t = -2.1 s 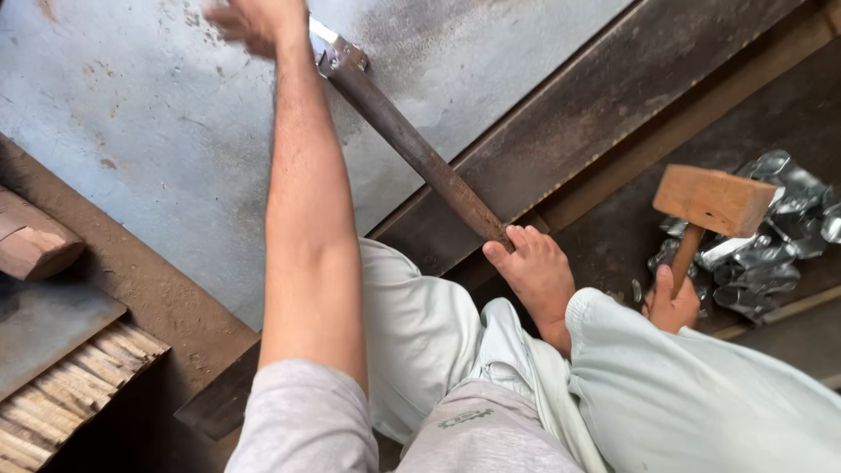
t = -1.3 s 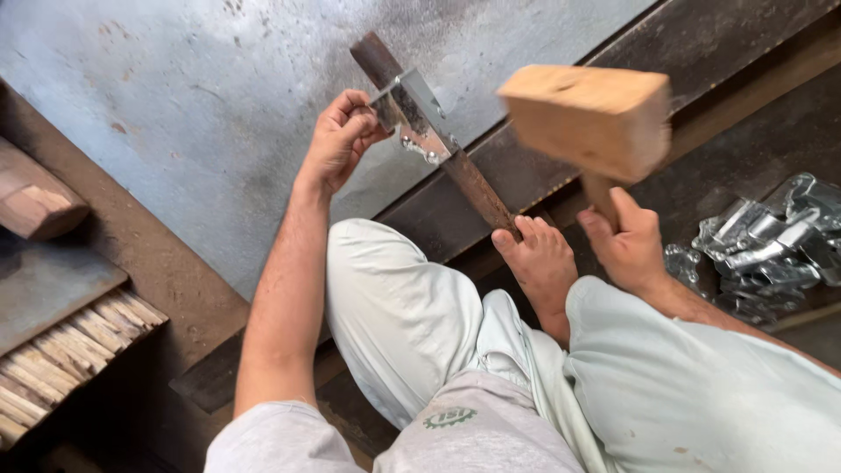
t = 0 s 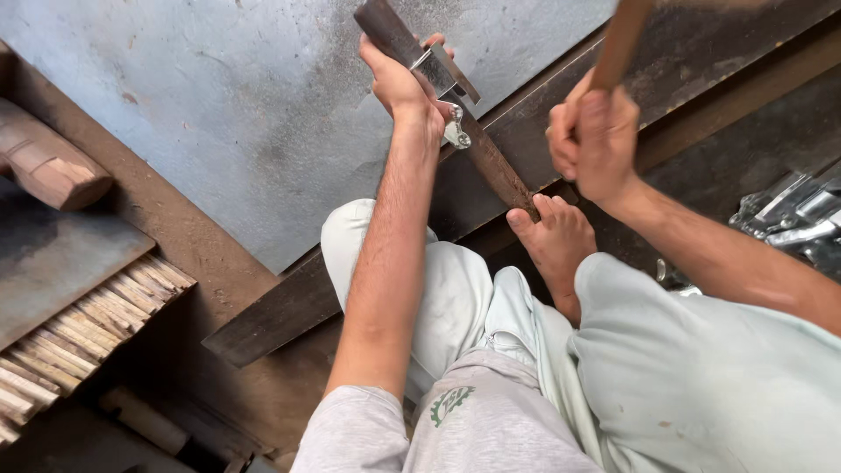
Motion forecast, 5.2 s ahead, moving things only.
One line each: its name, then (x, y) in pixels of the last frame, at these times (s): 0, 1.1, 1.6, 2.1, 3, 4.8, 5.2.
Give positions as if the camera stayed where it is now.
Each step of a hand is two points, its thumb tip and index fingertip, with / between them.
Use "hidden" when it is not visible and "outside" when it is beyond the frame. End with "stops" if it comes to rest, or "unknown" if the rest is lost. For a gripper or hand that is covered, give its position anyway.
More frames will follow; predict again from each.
light wooden mallet: (631, 20) (577, 69) (615, 60) (501, 13) (509, 59) outside outside
shiny sheet-metal piece: (447, 92) outside (410, 44) (405, 53) (397, 37) hidden hidden
left hand: (359, 33)/(418, 33) (463, 44)/outside outside/(376, 18) (347, 34)/(363, 11) (355, 59)/(433, 14) outside outside
right hand: (575, 99)/(573, 127) (593, 175)/(600, 188) (592, 177)/(590, 160) (543, 142)/(563, 146) (567, 172)/(574, 175) (537, 229)/(538, 217) (525, 229)/(546, 214)

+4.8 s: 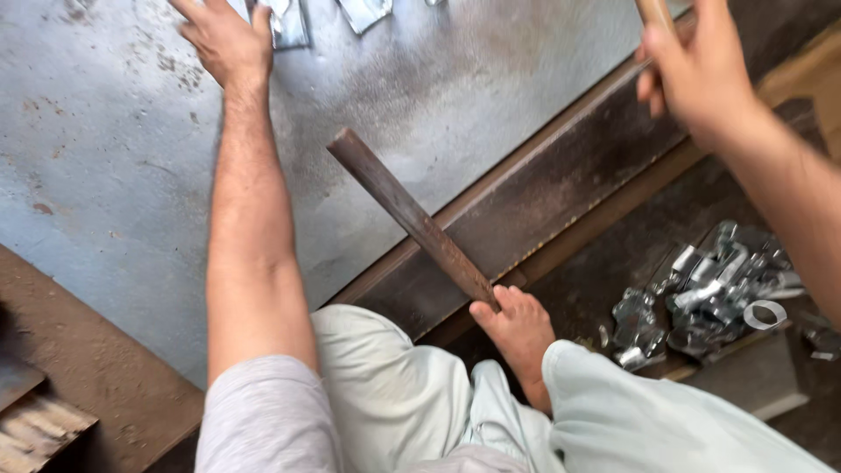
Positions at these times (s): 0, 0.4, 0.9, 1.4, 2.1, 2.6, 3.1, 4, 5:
light wooden mallet: (654, 13) outside outside outside outside (325, 35) (422, 91) (488, 245) (561, 107)
shiny sheet-metal piece: hidden hidden hidden hidden hidden hidden (282, 146) (388, 163) (416, 193)
shiny sheet-metal piece: (282, 22) (263, 113) (305, 161) (320, 245) stops
shiny sheet-metal piece: hidden hidden outside outside (200, 128) (219, 145) stops
shiny sheet-metal piece: hidden hidden (203, 53) (225, 54) (190, 173) (197, 201) (185, 182) stops
shiny sheet-metal piece: hidden hidden outside (371, 9) (313, 165) (313, 165) (313, 165) hidden hidden
left hand: outside (247, 121)/(230, 101) (244, 167)/(201, 144) (228, 31)/outside (291, 146)/(257, 120) (249, 153)/(191, 117) (262, 142)/(259, 129) (395, 142)/(364, 125) (339, 155)/(377, 149)
right hand: (492, 314)/(491, 303) (477, 313)/(493, 296) (485, 298)/(512, 279) (493, 303)/(528, 288) (493, 298)/(516, 301) (478, 292)/(503, 289) (500, 161)/(503, 162) (543, 273)/(560, 262) (520, 221)/(526, 229)

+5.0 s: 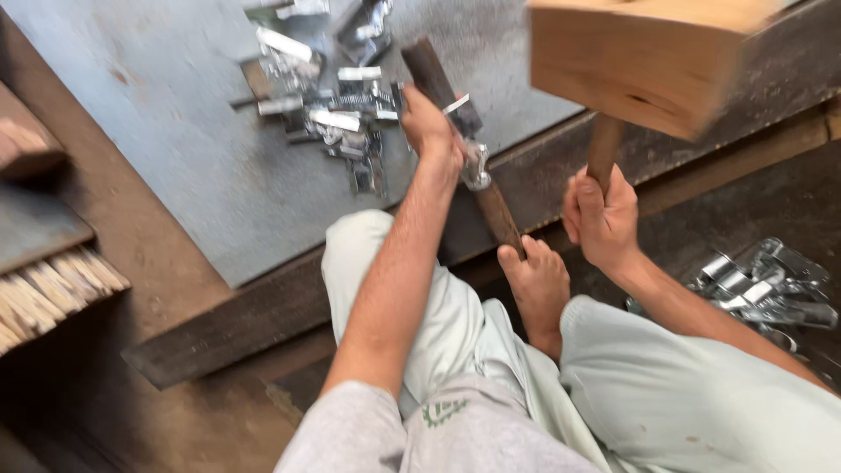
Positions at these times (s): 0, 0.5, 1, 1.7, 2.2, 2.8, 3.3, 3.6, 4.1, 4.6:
light wooden mallet: (637, 63) (492, 70) (630, 106) (548, 131) (555, 108) (497, 94) (712, 117) (518, 139) (589, 198) (681, 181)
shiny sheet-metal piece: (467, 138) (447, 112) (438, 98) (424, 77) (431, 89) (415, 80) (415, 64) (400, 23) (745, 237) (745, 237)
left hand: (402, 83)/(439, 87) (400, 58)/(444, 53) unknown
right hand: (566, 172)/(568, 185) (538, 176)/(551, 181) (602, 212)/(597, 220) (553, 210)/(563, 210) (552, 191)/(565, 195) (542, 191)/(548, 195) (598, 219)/(587, 224) (555, 220)/(567, 220) (578, 271)/(581, 278) (614, 253)/(611, 268)

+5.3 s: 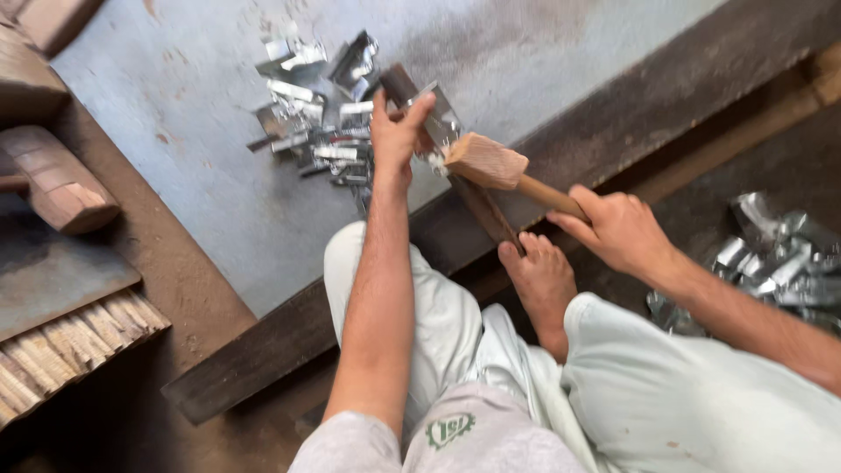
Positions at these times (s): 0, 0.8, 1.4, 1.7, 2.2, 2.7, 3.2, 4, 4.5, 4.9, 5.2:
light wooden mallet: (489, 164) (624, 46) (526, 82) (467, 93) (559, 127) (536, 113) (503, 126) (535, 166) (497, 119) (507, 153) (525, 79)
shiny sheet-metal piece: (438, 129) (455, 147) (436, 126) (432, 131) (331, 26) (422, 107) (433, 124) (431, 121) (441, 119) (438, 112) (432, 109)
left hand: (426, 95)/(390, 84) (389, 109)/(416, 105) (385, 85)/(426, 88) (380, 71)/(421, 79) (442, 74)/(422, 48) (398, 51)/(384, 80) (404, 75)/(408, 104) (380, 93)/(434, 94) (392, 94)/(443, 92) (393, 87)/(444, 86) (385, 91)/(414, 93)
right hand: (555, 218)/(581, 212) (550, 158)/(551, 171) (526, 158)/(533, 163) (523, 161)/(533, 160) (575, 211)/(577, 215) (561, 203)/(564, 207) (546, 202)/(554, 206) (550, 198)/(559, 190) (556, 192)/(575, 190) (541, 187)/(554, 175) (562, 165)/(565, 183)

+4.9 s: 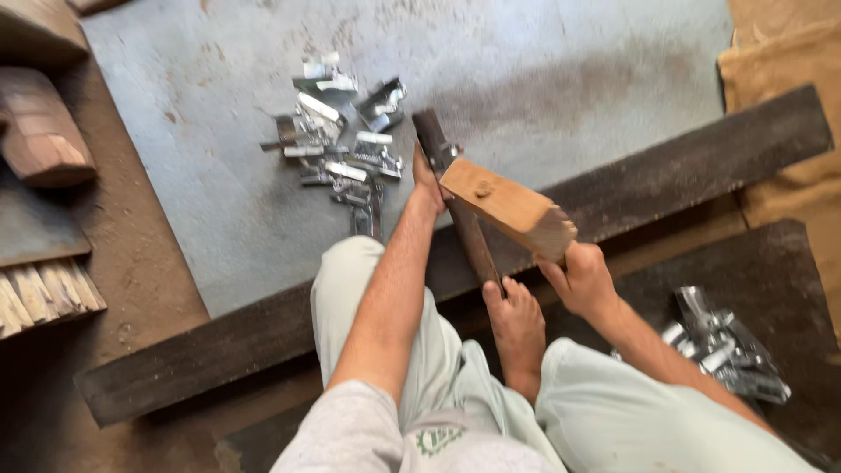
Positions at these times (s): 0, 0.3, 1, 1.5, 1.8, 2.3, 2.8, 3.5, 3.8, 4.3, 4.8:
light wooden mallet: (509, 210) (533, 154) (542, 224) (521, 191) (522, 218) (534, 243) (636, 237) (569, 191) (484, 243) (683, 100) (488, 152)
shiny sheet-metal piece: (444, 164) (441, 160) (445, 170) (447, 170) (418, 106) (711, 266) (695, 313) stops
shiny sheet-metal piece: (365, 221) (365, 221) (365, 221) (365, 221) (365, 221) (365, 221) (362, 201) (445, 191) (444, 185) (455, 195) (448, 198)
left hand: (413, 132)/(457, 143) (408, 133)/(430, 143) (440, 168)/(455, 172) (434, 166)/(451, 160) (406, 98)/(422, 98) (675, 171)/(644, 143) (381, 231)/(357, 226) (458, 154)/(418, 96) (456, 155)/(433, 143) (402, 133)/(416, 154) (401, 137)/(433, 144)
right hand: (533, 247)/(545, 239) (551, 232)/(551, 249) (556, 248)/(567, 259) (552, 247)/(564, 249) (553, 280)/(564, 282) (519, 298)/(524, 296) (488, 286)/(504, 285) (530, 273)/(541, 270) (540, 289)/(554, 282) (584, 216)/(573, 226) (519, 222)/(519, 227)

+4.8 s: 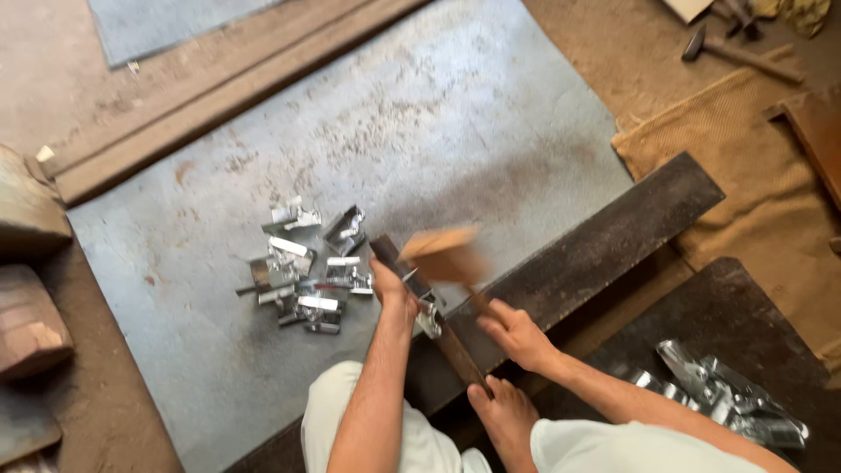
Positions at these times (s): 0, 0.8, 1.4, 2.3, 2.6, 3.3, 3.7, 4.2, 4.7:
light wooden mallet: (445, 258) (463, 260) (508, 267) (448, 276) (455, 273) (447, 266) (479, 258) (475, 304) (524, 332)
shiny sheet-metal piece: (422, 302) (361, 215) (385, 239) (397, 260) (398, 264) (407, 275) (396, 265) (385, 241) (611, 309)
left hand: (369, 255)/(399, 255) (303, 179)/(345, 182) (426, 247)/(397, 224) (377, 243)/(394, 256) (366, 251)/(387, 240) (386, 251)/(409, 247) (371, 269)/(417, 268) (369, 233)/(391, 233) (522, 233)/(512, 216)
right hand: (488, 315)/(490, 319) (499, 328)/(503, 333) (521, 345)/(519, 353) (498, 333)/(503, 341) (495, 332)/(501, 336) (498, 332)/(510, 334) (521, 349)/(520, 358) (523, 355)/(538, 353) (513, 395)/(522, 392)

